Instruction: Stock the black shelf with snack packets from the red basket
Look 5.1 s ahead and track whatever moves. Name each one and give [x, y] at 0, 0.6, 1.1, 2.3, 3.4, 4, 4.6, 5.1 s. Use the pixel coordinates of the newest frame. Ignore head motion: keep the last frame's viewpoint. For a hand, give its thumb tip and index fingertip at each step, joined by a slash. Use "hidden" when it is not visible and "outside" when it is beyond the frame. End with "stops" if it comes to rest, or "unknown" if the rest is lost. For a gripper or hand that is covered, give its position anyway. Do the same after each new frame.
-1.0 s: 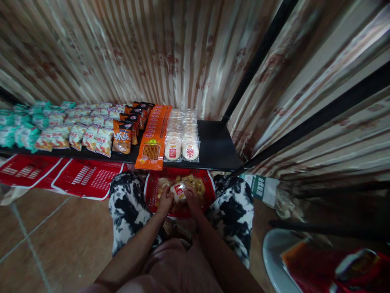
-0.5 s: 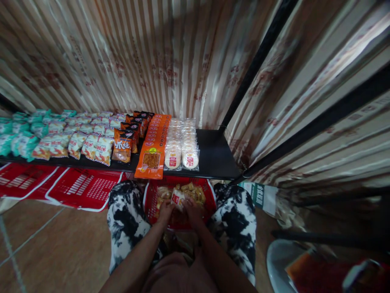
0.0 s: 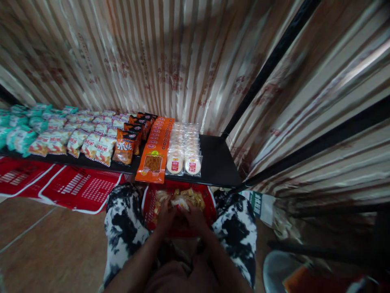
round rice cracker packet with red label: [180, 204] [176, 203] [179, 203] [193, 179] [196, 172] [195, 171] stops
left hand: [175, 209]/[174, 201] [176, 207]/[175, 205] [178, 197]/[178, 199] [186, 182]/[183, 175] [190, 190]/[195, 175] stops
right hand: [182, 208]/[181, 205] [181, 206]/[180, 203] [183, 205]/[181, 205] [199, 181]/[197, 181] [200, 174]/[198, 171] [199, 173]/[199, 168] [200, 170]/[199, 166] [199, 172]/[200, 165]

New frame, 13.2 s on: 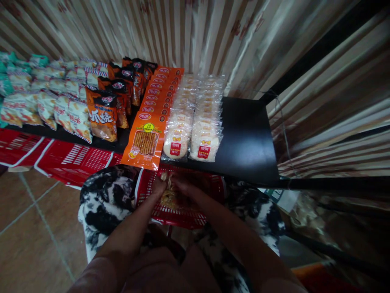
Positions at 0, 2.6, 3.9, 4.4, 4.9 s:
left hand: [168, 179]/[163, 181] [181, 195]/[184, 192] [176, 194]/[173, 193] [170, 194]/[169, 196] [177, 203]/[175, 196]
right hand: [170, 178]/[166, 179] [189, 177]/[187, 177] [191, 202]/[190, 198] [192, 201]/[190, 197] [192, 198]/[191, 196]

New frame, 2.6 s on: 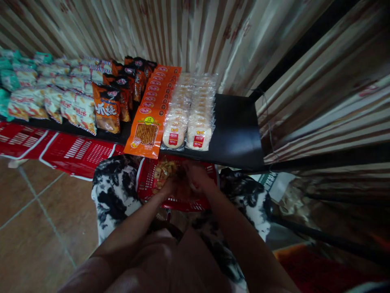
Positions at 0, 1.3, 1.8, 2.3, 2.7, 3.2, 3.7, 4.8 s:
round rice cracker packet with red label: hidden [179, 181] [178, 180] [179, 183] [179, 185] [179, 182] [183, 173] [189, 155]
left hand: [179, 184]/[181, 182] [174, 182]/[172, 181] [169, 181]/[168, 182] [175, 188]/[173, 183] [175, 189]/[173, 175] [173, 184]/[172, 174] [172, 173]/[174, 165] [177, 159]/[181, 152]
right hand: [186, 167]/[184, 168] [188, 189]/[187, 186] [188, 187]/[187, 184] [189, 184]/[188, 182] [190, 185]/[190, 177] [184, 186]/[185, 181] [191, 175]/[191, 169] [196, 159]/[200, 152]

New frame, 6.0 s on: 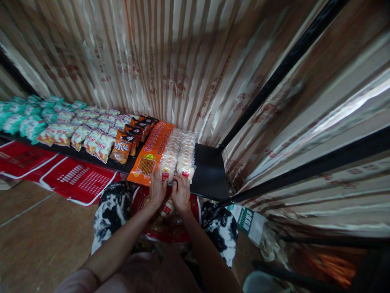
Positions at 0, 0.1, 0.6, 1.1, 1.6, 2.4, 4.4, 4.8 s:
left hand: [165, 178]/[160, 168] [166, 178]/[161, 168] [167, 175]/[164, 163] [168, 173]/[164, 162] [168, 174]/[164, 163] [160, 218]/[161, 219] [162, 212]/[161, 211] [162, 211]/[162, 208]
right hand: [177, 182]/[173, 177] [181, 179]/[180, 172] [184, 174]/[192, 165] [183, 174]/[192, 165] [182, 175]/[193, 165] [176, 206]/[174, 203] [170, 211]/[168, 216] [168, 212]/[167, 215]

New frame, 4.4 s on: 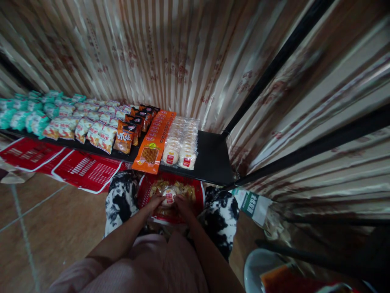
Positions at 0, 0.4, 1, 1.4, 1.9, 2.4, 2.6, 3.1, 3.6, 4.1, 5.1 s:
round rice cracker packet with red label: [169, 197] [169, 196] [172, 195] [176, 190] [181, 182] [190, 171] [189, 167] [187, 163] stops
left hand: [167, 197]/[166, 197] [168, 196]/[167, 194] [169, 195]/[170, 193] [170, 189]/[171, 185] [174, 185]/[172, 177] [178, 184]/[185, 174] [178, 183]/[187, 173] stops
right hand: [175, 196]/[173, 201] [173, 197]/[173, 200] [177, 195]/[177, 198] [180, 191]/[180, 192] [186, 182]/[186, 179] [195, 172]/[194, 169] [194, 168]/[194, 165] [193, 166]/[192, 162] [192, 167]/[197, 157] [191, 167]/[197, 157] [188, 169]/[186, 165]

